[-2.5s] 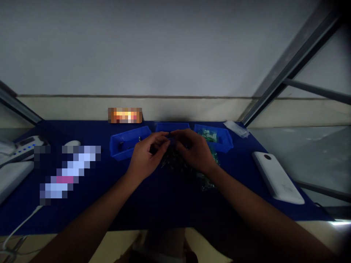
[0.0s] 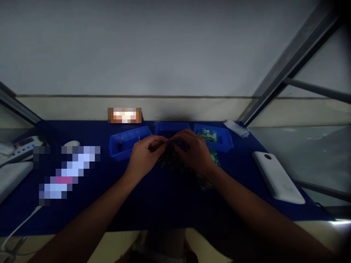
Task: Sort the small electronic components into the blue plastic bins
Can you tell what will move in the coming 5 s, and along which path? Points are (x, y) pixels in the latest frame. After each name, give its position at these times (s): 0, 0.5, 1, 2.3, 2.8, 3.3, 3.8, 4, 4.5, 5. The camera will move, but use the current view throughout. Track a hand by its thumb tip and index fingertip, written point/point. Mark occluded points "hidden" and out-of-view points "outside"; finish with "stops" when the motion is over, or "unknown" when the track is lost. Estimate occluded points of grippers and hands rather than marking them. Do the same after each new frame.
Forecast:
small black capacitor: (168, 141) (169, 142) (176, 138) hidden hidden hidden hidden hidden hidden hidden
left hand: (167, 144)/(168, 141) (167, 143)/(168, 134) (172, 151)/(174, 149) (170, 142)/(169, 139) (170, 144)/(173, 139) (168, 145)/(167, 144) (167, 145)/(166, 138) (167, 146)/(167, 132) (170, 143)/(171, 139) (167, 143)/(166, 140)
right hand: (175, 145)/(170, 141) (175, 144)/(169, 141) (176, 135)/(174, 143) (173, 147)/(169, 138) (174, 143)/(173, 140) (177, 140)/(170, 136) (174, 146)/(169, 145) stops

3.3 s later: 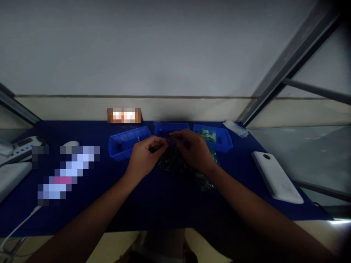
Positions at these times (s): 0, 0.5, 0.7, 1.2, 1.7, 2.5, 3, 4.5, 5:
small black capacitor: (169, 141) (168, 140) (167, 143) (171, 139) (167, 139) (174, 134) (179, 129) hidden hidden
left hand: (167, 145)/(167, 144) (166, 146)/(165, 138) (167, 146)/(166, 132) (169, 144)/(170, 140) (166, 143)/(165, 140) (172, 147)/(170, 145) (183, 170)/(185, 160) (169, 146)/(169, 141) (170, 143)/(170, 140)
right hand: (177, 140)/(169, 136) (173, 147)/(168, 145) (174, 147)/(168, 142) (175, 146)/(171, 144) (174, 145)/(167, 141) (176, 133)/(174, 132) (181, 128)/(178, 130) (175, 140)/(172, 136) (175, 147)/(172, 139)

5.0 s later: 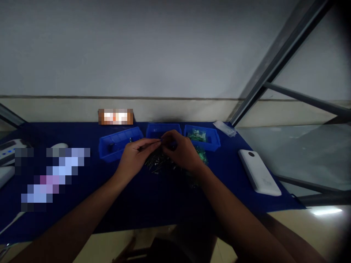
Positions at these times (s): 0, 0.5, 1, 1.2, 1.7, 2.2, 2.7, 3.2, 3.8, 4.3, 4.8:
small black capacitor: (161, 140) (162, 139) (158, 139) (160, 141) (160, 141) (162, 142) (163, 140) (158, 140) (158, 140) (161, 139) (170, 134)
left hand: (160, 143)/(160, 141) (159, 143)/(161, 139) (158, 144)/(155, 137) (159, 146)/(157, 136) (158, 143)/(154, 131) (159, 148)/(160, 135) (159, 146)/(160, 136) (159, 145)/(157, 140) (157, 145)/(156, 141) (158, 144)/(154, 133) (164, 152)/(166, 148)
right hand: (165, 147)/(162, 140) (165, 142)/(164, 139) (167, 143)/(158, 139) (166, 143)/(158, 141) (165, 145)/(159, 139) (166, 146)/(160, 138) (167, 142)/(163, 139) (163, 146)/(156, 143) (166, 143)/(156, 139) (164, 141)/(159, 140) (170, 131)/(172, 141)

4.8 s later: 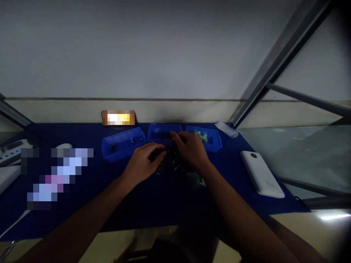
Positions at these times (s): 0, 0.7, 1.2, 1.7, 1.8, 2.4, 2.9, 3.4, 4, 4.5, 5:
small green circuit board in a clear bag: hidden hidden (187, 148) (169, 146) (167, 146) (165, 138) (157, 140) (171, 134) (161, 142) (158, 138) (159, 141)
left hand: (165, 153)/(167, 149) (164, 152)/(167, 150) (164, 152)/(167, 150) (166, 151)/(166, 141) (164, 148)/(164, 143) (161, 146)/(161, 137) (160, 145)/(161, 137) (165, 148)/(163, 138) (162, 146)/(157, 133) (160, 144)/(161, 140) (161, 145)/(159, 137)
right hand: (171, 132)/(173, 142) (194, 157)/(191, 152) (195, 146)/(187, 148) (177, 142)/(171, 143) (172, 144)/(167, 143) (168, 141)/(168, 136) (163, 141)/(162, 135) (173, 136)/(172, 132) (165, 145)/(162, 139) (164, 148)/(159, 140) (165, 146)/(162, 135)

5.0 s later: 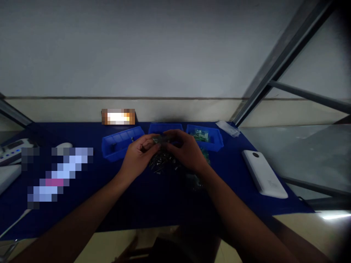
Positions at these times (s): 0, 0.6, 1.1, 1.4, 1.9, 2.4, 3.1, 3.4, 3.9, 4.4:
small green circuit board in a clear bag: hidden hidden hidden hidden (169, 147) (161, 126) (161, 130) (157, 133) (154, 135) (158, 133)
left hand: (161, 144)/(160, 136) (161, 144)/(160, 136) (160, 145)/(161, 139) (162, 146)/(163, 141) (163, 150)/(166, 145) (158, 137)/(161, 136) (160, 144)/(160, 131) (162, 147)/(161, 133) (153, 140)/(153, 132) (149, 138)/(155, 136)
right hand: (166, 145)/(163, 135) (206, 125)/(207, 119) (204, 179)/(200, 172) (201, 185)/(197, 178) (174, 153)/(175, 150) (163, 128)/(163, 124) (160, 134)/(168, 130) (155, 139)/(159, 137) (156, 141)/(159, 133) (167, 135)/(162, 134)

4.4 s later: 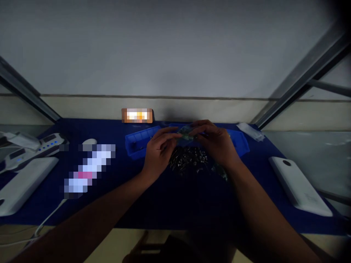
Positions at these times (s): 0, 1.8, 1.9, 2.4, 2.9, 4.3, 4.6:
left hand: (177, 139)/(182, 138) (180, 141)/(187, 140) (179, 141)/(187, 140) (179, 139)/(186, 138) (183, 144)/(186, 138) stops
right hand: (195, 137)/(190, 136) (185, 161)/(177, 164) (182, 160)/(173, 162) (181, 158)/(171, 159) (191, 142)/(189, 138) (187, 144)/(184, 140) (187, 141)/(184, 135)

